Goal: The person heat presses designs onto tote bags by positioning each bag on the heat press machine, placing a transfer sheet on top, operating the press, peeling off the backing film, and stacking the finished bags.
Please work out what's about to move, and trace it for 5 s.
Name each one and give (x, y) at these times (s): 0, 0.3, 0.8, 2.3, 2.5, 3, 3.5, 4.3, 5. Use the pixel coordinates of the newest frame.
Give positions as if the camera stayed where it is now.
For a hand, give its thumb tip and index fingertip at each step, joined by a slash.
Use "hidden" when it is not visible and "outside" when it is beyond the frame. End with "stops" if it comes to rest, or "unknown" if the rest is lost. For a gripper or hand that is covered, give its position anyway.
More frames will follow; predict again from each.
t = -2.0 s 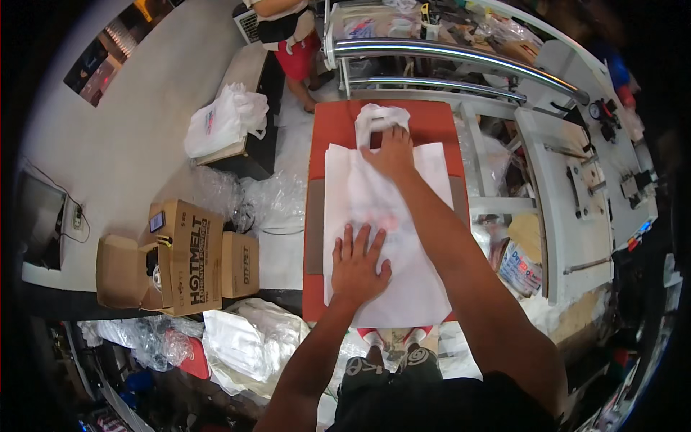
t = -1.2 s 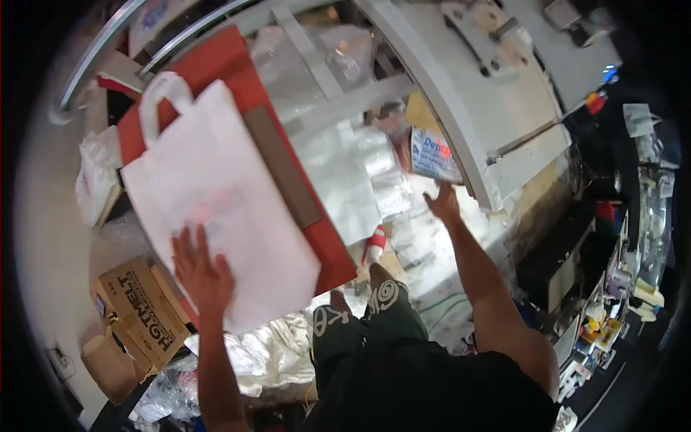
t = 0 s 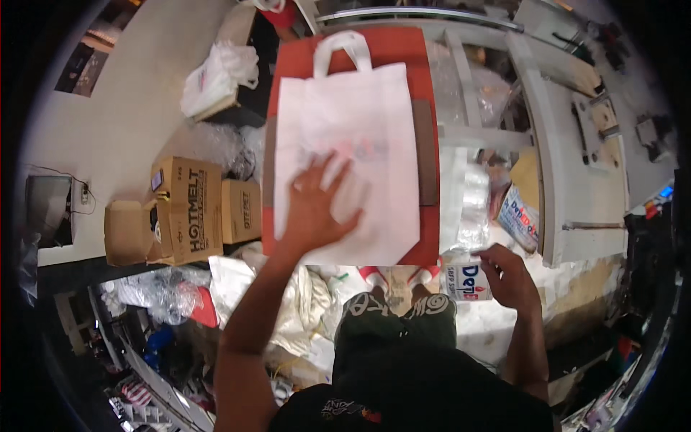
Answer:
printed transfer sheet: (466, 281) (397, 219) (356, 141) (354, 136) (354, 136) (354, 136) hidden hidden hidden
printed transfer sheet: hidden hidden hidden hidden hidden hidden (596, 164) (596, 164) (569, 153)
sliding heat press head: (599, 151) (599, 151) (599, 151) (614, 140) (611, 133) (583, 131) (393, 94) (310, 118) (310, 118)
left hand: (354, 210)/(348, 160) (363, 209)/(366, 195) (315, 146)/(307, 142) (252, 270)/(254, 269) (264, 299)/(265, 299) (296, 315)/(294, 317) (329, 340)/(330, 341) (377, 380)/(377, 380) (422, 358)/(424, 358)
right hand: (487, 263)/(479, 253) (389, 179)/(377, 128) (395, 183)/(400, 156) (625, 215)/(637, 208) (617, 198)/(626, 196) (573, 211)/(586, 200) (434, 243)/(441, 211) (528, 260)/(533, 250) (597, 149)/(599, 141)

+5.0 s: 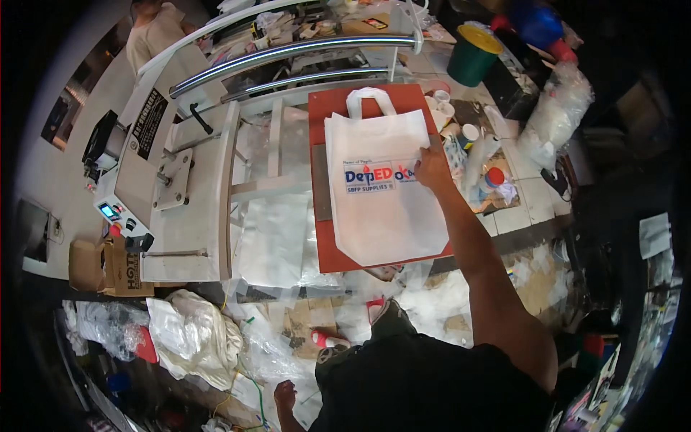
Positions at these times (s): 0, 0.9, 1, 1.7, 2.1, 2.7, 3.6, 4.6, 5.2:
stack of white tote bags: (384, 186) (384, 186) (384, 186) (393, 200) (334, 392) hidden outside outside outside
left hand: (287, 384)/(292, 385) (302, 367)/(302, 365) (305, 368)/(305, 367) (367, 406)/(370, 405) (366, 417)/(339, 424) unknown
right hand: (420, 161)/(423, 151) (454, 314)/(464, 314) (447, 308)/(455, 307) (365, 202)/(344, 203) (314, 368)/(301, 370) unknown

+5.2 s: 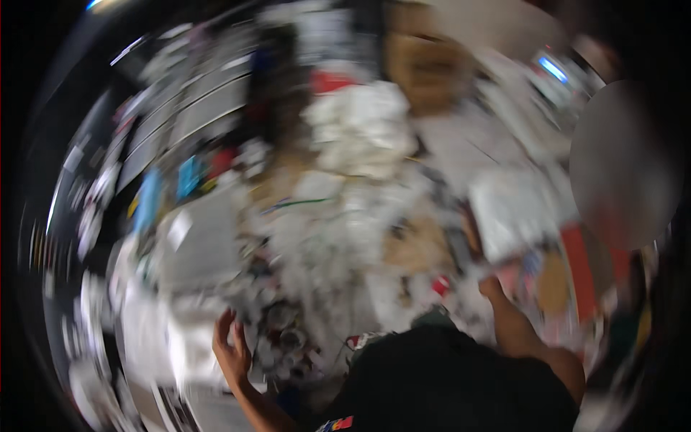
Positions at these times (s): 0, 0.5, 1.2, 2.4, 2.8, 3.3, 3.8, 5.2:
white tote bag: hidden (519, 218) (519, 218) (522, 222) (520, 231) (517, 229) (520, 235) (659, 221)
left hand: (246, 322)/(234, 310) (413, 290)/(407, 282) (383, 283)/(375, 278) (373, 214)/(370, 210) (378, 215)/(374, 211) (372, 220)/(368, 216) (367, 219)/(362, 216) (653, 170)/(658, 154)
right hand: (479, 285)/(480, 286) (510, 255)/(512, 261) (509, 233)/(507, 238) (515, 232)/(515, 239) (512, 244)/(512, 249) (499, 232)/(501, 245) (498, 236)/(500, 253) unknown

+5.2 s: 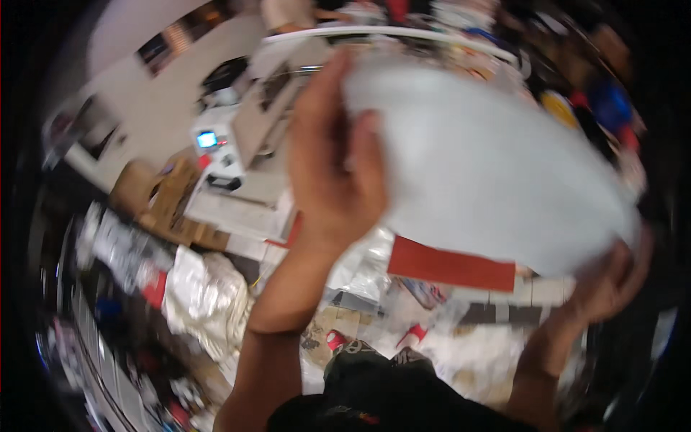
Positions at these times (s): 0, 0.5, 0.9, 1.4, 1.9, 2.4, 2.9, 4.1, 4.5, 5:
white tote bag: (486, 167) (470, 209) stops
printed transfer sheet: hidden hidden hidden hidden hidden hidden hidden (433, 293) (459, 201) (463, 197)
left hand: (368, 132)/(336, 83) (426, 221)/(422, 208) (432, 227)/(429, 204) (437, 229)/(433, 205) (407, 242)/(393, 243) (402, 241)/(394, 247) (338, 317)/(333, 318) (333, 303)/(332, 306) (406, 230)/(405, 218) (433, 222)/(431, 203)
right hand: (611, 249)/(628, 230) (497, 239)/(496, 229) (478, 231)/(482, 215) (440, 163)/(442, 150) (492, 273)/(497, 273) (494, 248)/(496, 252) (460, 306)/(463, 304) (454, 276)/(454, 267) (482, 195)/(487, 188) (472, 225)/(482, 210)

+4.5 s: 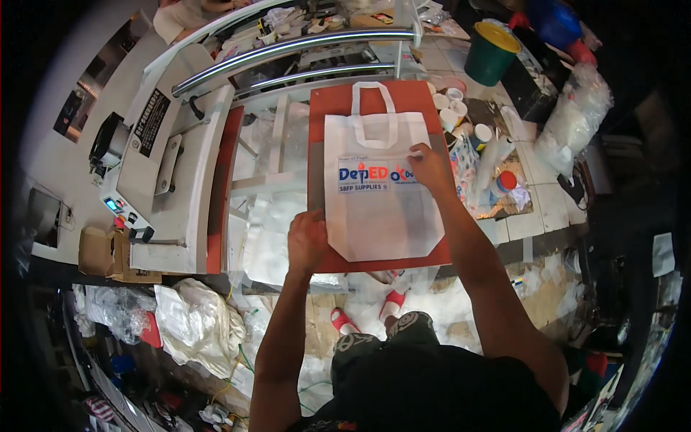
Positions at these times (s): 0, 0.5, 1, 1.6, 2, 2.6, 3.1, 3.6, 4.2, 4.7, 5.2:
sliding heat press head: (157, 178) (157, 178) (157, 178) (157, 178) (157, 178) (164, 178) (172, 188) (303, 151) (392, 150) (402, 150) (402, 150)
left hand: (323, 225)/(319, 211) (357, 204)/(349, 183) (355, 203)/(344, 181) (354, 203)/(345, 184) (229, 221)/(213, 208) (164, 237)/(148, 226) (197, 240)/(183, 221) (221, 349)/(220, 344) (226, 340)/(227, 336) (210, 337)/(211, 333) (188, 336)/(190, 335)
right hand: (410, 158)/(416, 148) (405, 196)/(413, 175) (406, 188)/(414, 169) (407, 187)/(414, 168) (487, 213)/(496, 203) (521, 291)/(527, 290) (363, 248)/(363, 236) (269, 230)/(284, 208) (373, 232)/(374, 222) (212, 212)/(214, 200) (214, 188)/(217, 186)

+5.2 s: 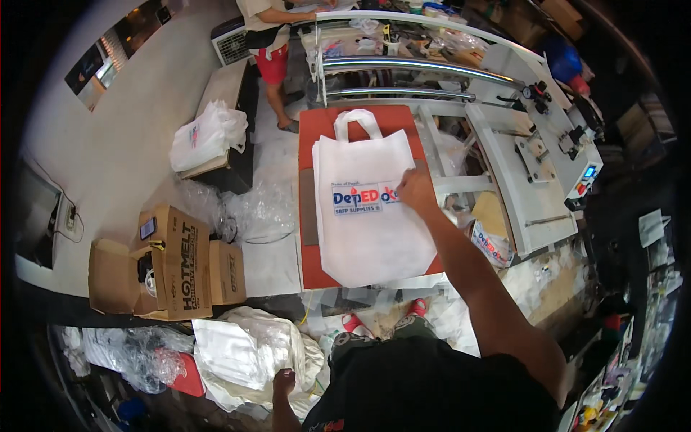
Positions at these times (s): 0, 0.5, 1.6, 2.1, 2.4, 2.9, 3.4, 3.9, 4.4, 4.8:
stack of white tote bags: (371, 204) (371, 204) (428, 400) outside hidden outside outside outside outside hidden
left hand: (293, 372)/(291, 371) (298, 272)/(295, 270) outside outside unknown
right hand: (404, 182)/(405, 181) (474, 342)/(480, 338) (434, 425)/outside unknown

